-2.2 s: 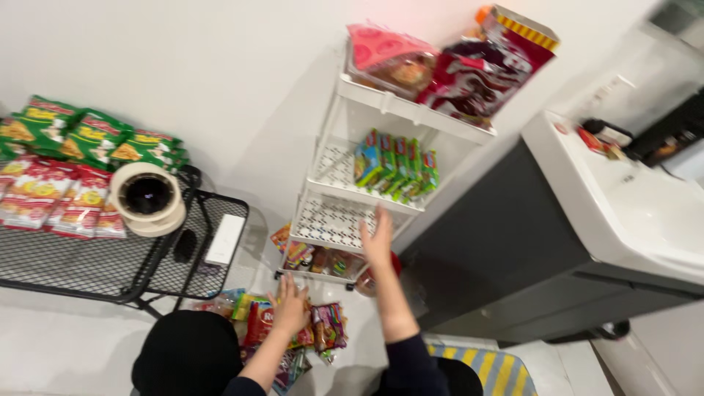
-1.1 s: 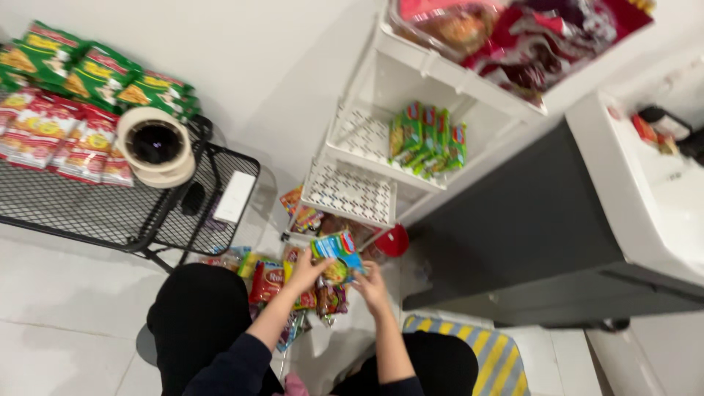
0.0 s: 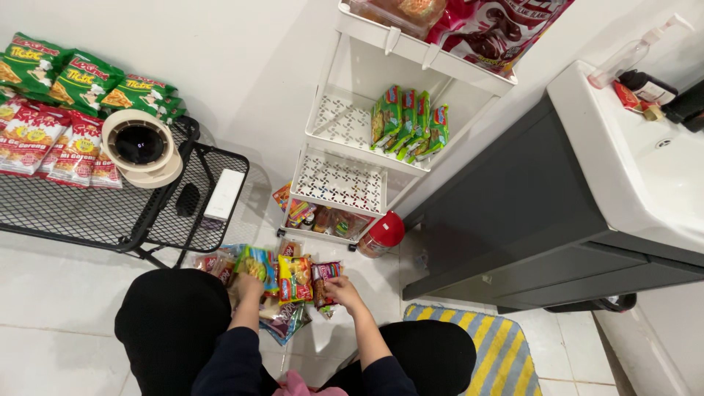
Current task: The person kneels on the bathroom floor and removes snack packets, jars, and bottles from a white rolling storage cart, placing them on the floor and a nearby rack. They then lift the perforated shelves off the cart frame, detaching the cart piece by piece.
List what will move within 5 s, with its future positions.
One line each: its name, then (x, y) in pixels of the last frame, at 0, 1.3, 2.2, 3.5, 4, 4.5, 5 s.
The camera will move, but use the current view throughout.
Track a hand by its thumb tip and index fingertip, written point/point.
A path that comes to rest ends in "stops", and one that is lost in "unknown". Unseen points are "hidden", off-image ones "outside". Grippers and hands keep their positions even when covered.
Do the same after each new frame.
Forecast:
green instant noodle packet: (387, 117) (387, 117) (387, 117) (329, 250) (301, 280) (292, 276) (283, 260)
left hand: (261, 271)/(245, 268) (311, 228)/(327, 228) (289, 208)/(287, 176) (316, 233)/(310, 229) (307, 284)/(296, 257) (293, 281)/(278, 255) (328, 252)/(330, 241)
right hand: (322, 279)/(322, 277) (326, 254)/(329, 236) (387, 148)/(401, 134) (347, 255)/(345, 261) (309, 308)/(313, 306) (311, 314)/(313, 304) (350, 256)/(344, 245)

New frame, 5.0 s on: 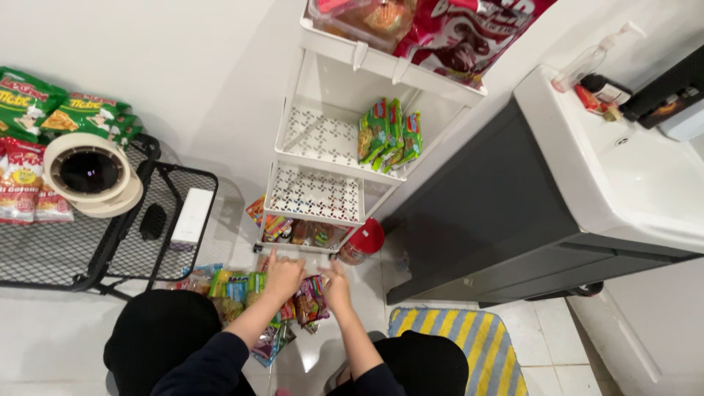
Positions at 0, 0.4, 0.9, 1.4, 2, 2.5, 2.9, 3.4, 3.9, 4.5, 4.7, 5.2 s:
green instant noodle packet: (374, 131) (374, 131) (379, 129) (313, 275) (265, 303) (252, 296) stops
green instant noodle packet: (393, 135) (393, 135) (393, 135) (393, 135) (393, 135) (393, 135) (393, 135) (386, 131) (373, 156) (290, 286) (303, 289) (308, 301)
left hand: (301, 273)/(303, 261) (297, 262)/(310, 236) (289, 255)/(295, 235) (303, 261)/(294, 243) (263, 282)/(237, 273) (286, 284)/(279, 265) (293, 256)/(322, 265) (270, 239)/(286, 233) (273, 237)/(289, 230) (289, 276)/(271, 262) (289, 294)/(283, 270) (274, 318)/(281, 288)
right hand: (325, 275)/(318, 265) (369, 166)/(389, 149) (376, 146)/(377, 142) (343, 261)/(338, 264) (277, 321)/(288, 290) (300, 294)/(300, 287) (294, 289)/(293, 268) (374, 150)/(385, 133) (390, 193)/(382, 181) (299, 297)/(303, 297) (305, 300)/(301, 295) (311, 312)/(328, 285)

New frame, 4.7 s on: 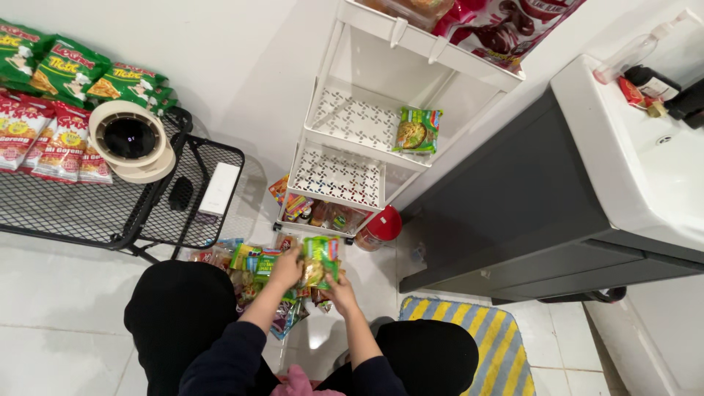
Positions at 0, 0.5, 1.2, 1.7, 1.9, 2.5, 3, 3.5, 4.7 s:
green instant noodle packet: (417, 131) (417, 131) (417, 131) (417, 131) (417, 131) (411, 98) (343, 201) (330, 262) (326, 257)
left hand: (309, 261)/(305, 238) (293, 283)/(301, 256) (283, 273)/(299, 249) (266, 283)/(279, 257) (265, 283)/(281, 255) (277, 255)/(291, 227) (281, 263)/(293, 237) (273, 282)/(289, 255) (310, 249)/(326, 253)
right hand: (324, 267)/(320, 263) (328, 281)/(346, 256) (321, 270)/(338, 247) (324, 267)/(347, 247) (337, 243)/(358, 224) (411, 119)/(420, 113) (366, 225)/(373, 220) (352, 260)/(353, 258) (308, 273)/(311, 253)

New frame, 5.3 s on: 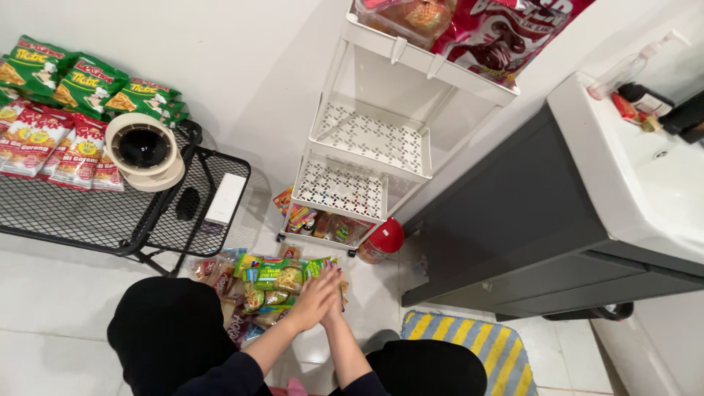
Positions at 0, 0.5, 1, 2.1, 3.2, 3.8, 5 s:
dark red Blaster candy bag: (506, 38) (506, 38) (506, 38) (506, 38) outside outside (376, 153)
left hand: (335, 296)/(341, 273) (332, 273)/(326, 253) (291, 233)/(312, 234) (373, 108)/(361, 49) (423, 11)/outside (460, 4)/outside (344, 156)/(349, 136)
right hand: (338, 271)/(326, 258) (321, 259)/(318, 246) (306, 268)/(310, 250) (486, 94)/(536, 67) outside outside (588, 38)/(648, 19)

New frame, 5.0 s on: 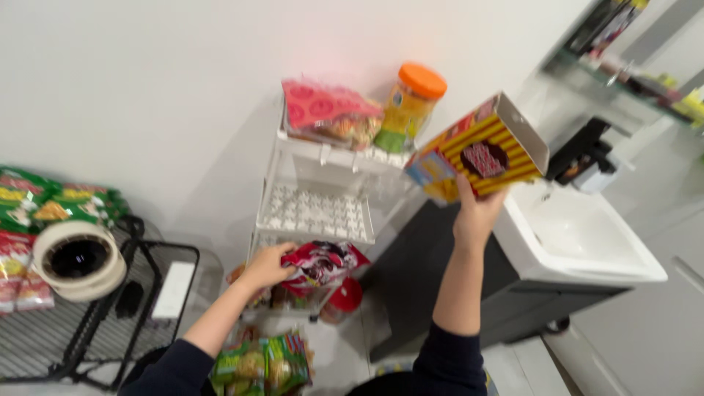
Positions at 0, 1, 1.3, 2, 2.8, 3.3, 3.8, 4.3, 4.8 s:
dark red Blaster candy bag: (322, 264) (355, 329) (362, 341) (346, 354) stops
yellow and brown striped box: (480, 154) (368, 334) (373, 340) (371, 346) stops
pink mold in plastic wrap: (322, 103) (322, 103) (322, 103) (322, 103) (322, 103) (343, 105) (342, 96) (354, 81) (377, 268)
clear packets of brown snacks: (341, 131) (341, 131) (341, 131) (341, 131) (341, 131) (363, 128) (379, 130) (419, 116) (388, 333)
left hand: (295, 269)/(297, 248) (359, 328)/(350, 325) (379, 366)/(364, 349) (347, 337)/(341, 341) (339, 149)/(324, 109) (336, 134)/(331, 109) (320, 129)/(323, 110) (327, 120)/(331, 94) (324, 280)/(344, 263)
right hand: (461, 177)/(495, 162) (363, 339)/(376, 340) (366, 350)/(381, 351) (357, 330)/(353, 325) (360, 152)/(382, 126) (358, 117)/(365, 111) (387, 111)/(382, 115) (439, 131)/(428, 117) (402, 331)/(400, 318)

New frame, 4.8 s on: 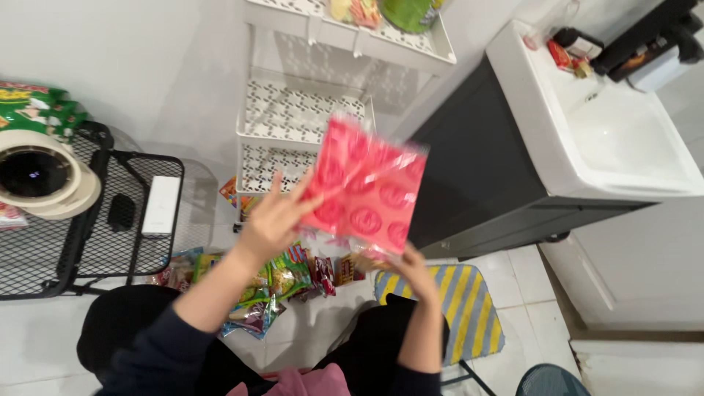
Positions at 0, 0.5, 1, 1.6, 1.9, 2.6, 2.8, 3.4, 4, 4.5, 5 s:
pink mold in plastic wrap: (365, 187) (343, 249) (338, 264) (339, 260) (331, 253) stops
clear packets of brown snacks: (374, 261) (340, 302) (342, 289) (354, 303) (353, 300) (327, 291) stops
small bag of colorful crackers: (356, 10) (356, 10) (356, 10) (356, 10) (356, 10) (356, 10) (356, 10) outside outside outside (387, 214)
left hand: (294, 208)/(319, 189) (335, 266)/(337, 249) (343, 276)/(341, 257) (331, 264)/(335, 249) (300, 270)/(305, 256) (282, 249)/(285, 228) (274, 234)/(272, 208) (239, 199)/(243, 176) (247, 224)/(258, 205) (238, 224)/(248, 207) (272, 247)/(284, 231)
right hand: (391, 258)/(389, 243) (335, 290)/(343, 303) (340, 279)/(339, 274) (366, 273)/(364, 277) (350, 284)/(349, 286) (335, 244)/(331, 242) (347, 211)/(342, 203) outside (375, 3)/outside outside (395, 231)/(397, 227)

